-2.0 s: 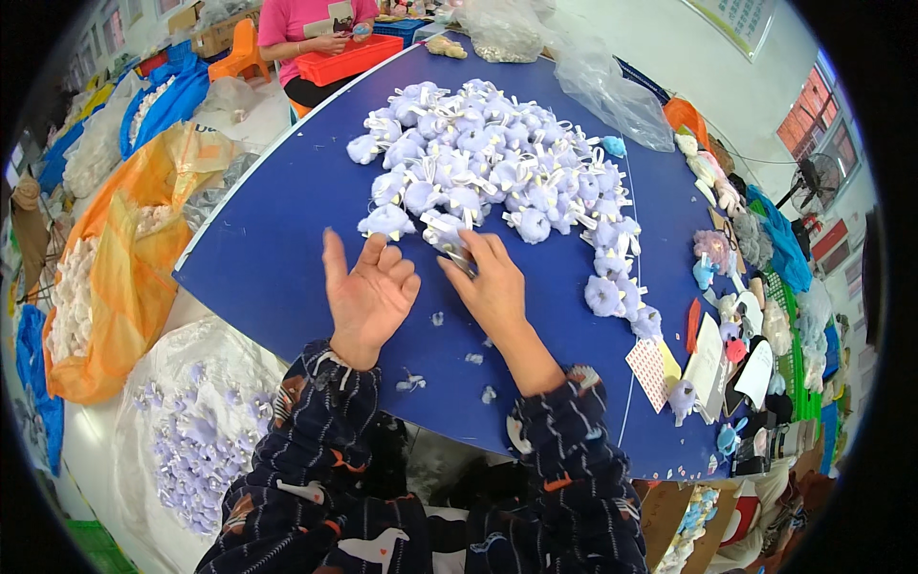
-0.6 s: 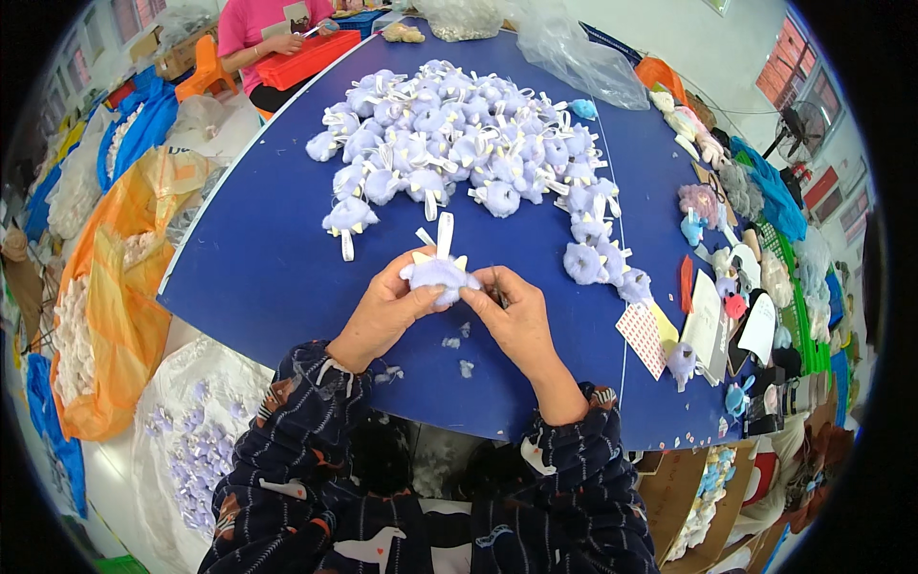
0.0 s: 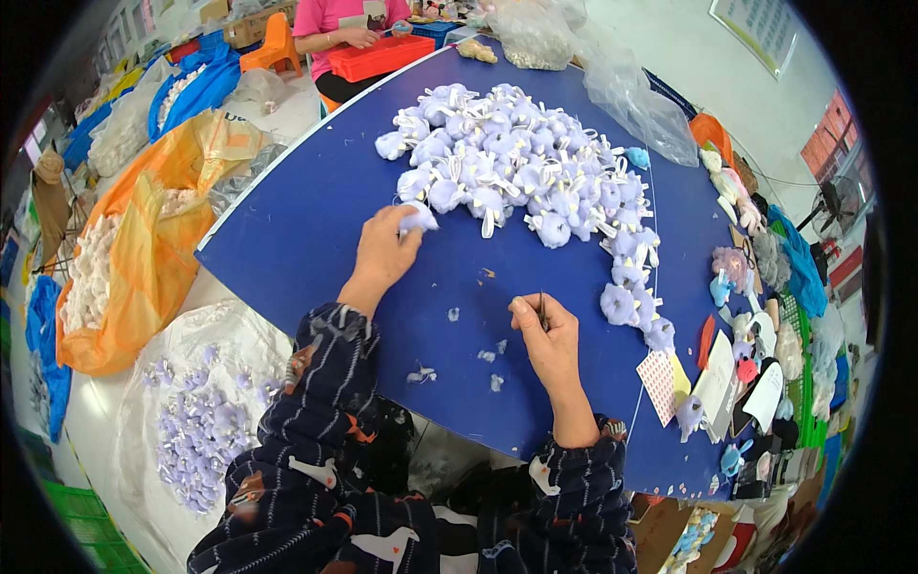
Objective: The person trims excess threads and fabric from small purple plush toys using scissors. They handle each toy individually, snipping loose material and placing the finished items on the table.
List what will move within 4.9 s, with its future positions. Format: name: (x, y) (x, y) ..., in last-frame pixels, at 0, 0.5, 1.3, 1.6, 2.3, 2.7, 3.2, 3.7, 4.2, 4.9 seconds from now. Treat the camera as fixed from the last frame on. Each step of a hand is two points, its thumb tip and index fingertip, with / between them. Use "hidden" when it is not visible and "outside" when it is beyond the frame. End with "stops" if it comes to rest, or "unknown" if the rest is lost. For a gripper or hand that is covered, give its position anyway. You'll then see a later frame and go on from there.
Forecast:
small metal thread snips: (544, 313) (554, 308) (567, 314) (559, 262) (518, 326) (551, 307) (527, 315) (545, 311) stops
small purple plush toy: (417, 218) (508, 292) (482, 286) hidden hidden hidden hidden hidden hidden hidden
small purple plush toy: (552, 230) (552, 230) (552, 230) (552, 230) (485, 274) (496, 296) stops
left hand: (422, 229)/(413, 209) (500, 295)/(504, 273) (447, 272)/(488, 255) (456, 260)/(495, 272) (492, 285)/(499, 254) (494, 304)/(506, 265) (491, 309)/(502, 275) (488, 298)/(500, 268) (498, 298)/(506, 270) (495, 310)/(503, 262)
right hand: (514, 304)/(513, 309) (526, 301)/(530, 283) (543, 299)/(543, 292) (546, 255)/(564, 242) (494, 313)/(514, 290) (519, 301)/(521, 295) (506, 314)/(521, 291) (517, 309)/(519, 298) (524, 300)/(523, 299) (525, 296)/(524, 293)

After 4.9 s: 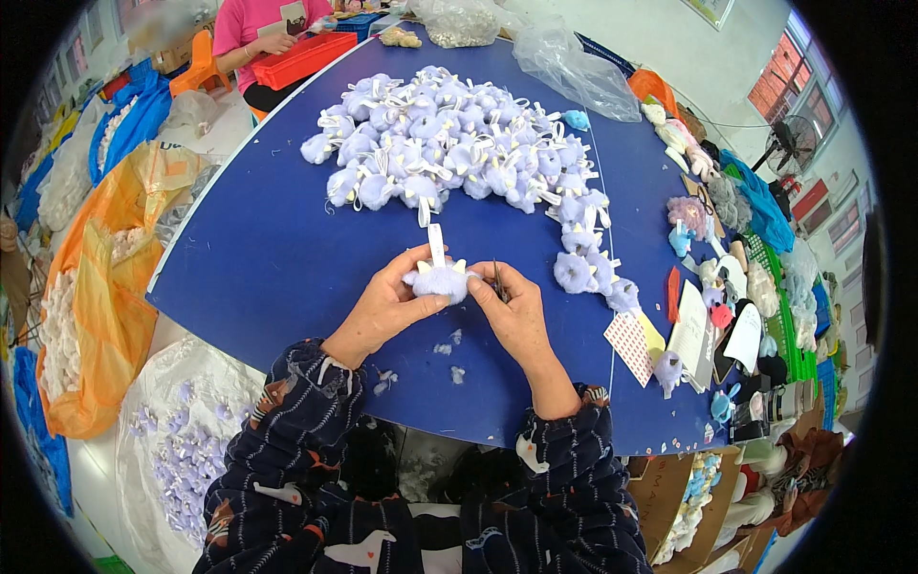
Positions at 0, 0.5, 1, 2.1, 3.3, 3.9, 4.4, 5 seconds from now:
small metal thread snips: (499, 286) (525, 265) (634, 276) (591, 229) (489, 283) (508, 290) (536, 261) (533, 240)
small purple plush toy: (440, 281) (484, 256) hidden hidden hidden hidden hidden hidden
bunch of purple plush toys: (592, 274) (592, 274) (640, 285) (662, 283) stops
small purple plush toy: hidden (582, 238) (582, 238) (572, 213) (449, 276) (443, 280) (174, 416) hidden
small purple plush toy: hidden hidden hidden hidden hidden hidden (528, 189) (491, 209)
left hand: (443, 300)/(445, 250) (431, 283)/(434, 261) (433, 285)/(440, 276) (437, 287)/(444, 282) (445, 288)/(441, 267) (444, 284)/(449, 251) (247, 262)/(312, 234) (428, 268)/(442, 257)
right hand: (473, 281)/(472, 277) (512, 265)/(514, 262) (623, 274)/(633, 273) (586, 232)/(605, 214) (468, 284)/(472, 278) (471, 291)/(479, 278) (512, 246)/(514, 246) (506, 235)/(510, 232)

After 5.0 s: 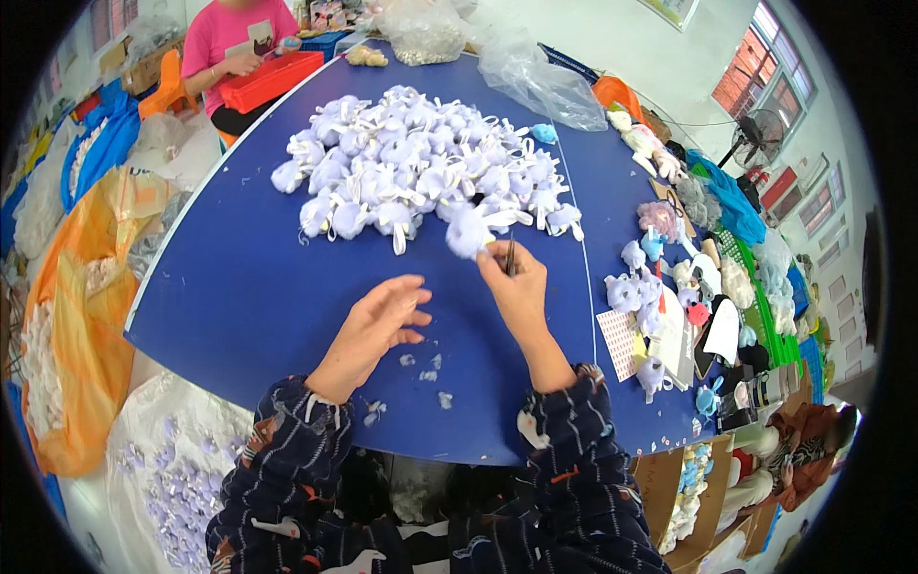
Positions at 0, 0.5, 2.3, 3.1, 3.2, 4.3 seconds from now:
small metal thread snips: (511, 260) (489, 322) (507, 288) (472, 320) (478, 319) hidden
small purple plush toy: (468, 232) (431, 310) (424, 313) (421, 307) (425, 303) hidden
left hand: (409, 296)/(422, 283) (425, 321)/(427, 287) (433, 323)/(422, 280) (428, 311)/(426, 288) (423, 306)/(422, 288) (451, 321)/(461, 288)
right hand: (483, 257)/(486, 253) (458, 322)/(458, 308) (473, 286)/(462, 280) (440, 321)/(453, 330) (445, 317)/(453, 327) (487, 297)/(478, 286)

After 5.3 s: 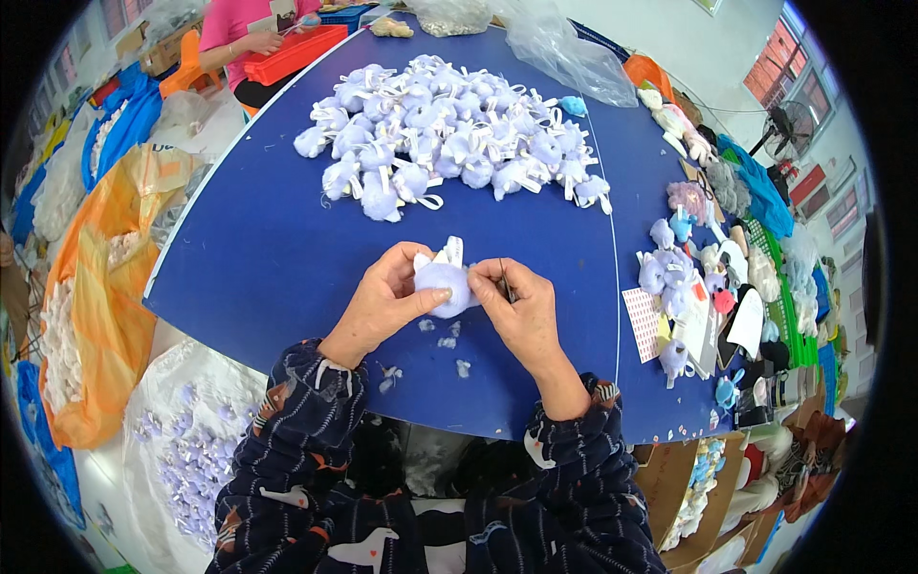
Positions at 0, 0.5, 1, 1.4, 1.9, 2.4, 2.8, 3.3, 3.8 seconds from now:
small metal thread snips: (505, 284) (514, 271) (517, 239) (518, 216) (510, 252) (495, 272) (492, 282) (506, 278) (503, 273)
small purple plush toy: (512, 177) (512, 177) (512, 177) (461, 213) (474, 301) (453, 265) (451, 274) (442, 269) (450, 273)
left hand: (441, 292)/(434, 260) (441, 281)/(434, 252) (445, 279)/(448, 266) (427, 256)/(429, 237) (456, 302)/(463, 276) (442, 277)/(439, 250) (450, 289)/(452, 253) (460, 267)/(462, 257) (438, 238)/(470, 240)
right hand: (473, 280)/(475, 273) (487, 267)/(487, 268) (564, 200)/(568, 196) (495, 220)/(492, 218) (482, 242)/(480, 238) (459, 283)/(464, 262) (464, 284)/(474, 275) (470, 283)/(481, 286) (466, 274)/(477, 267)

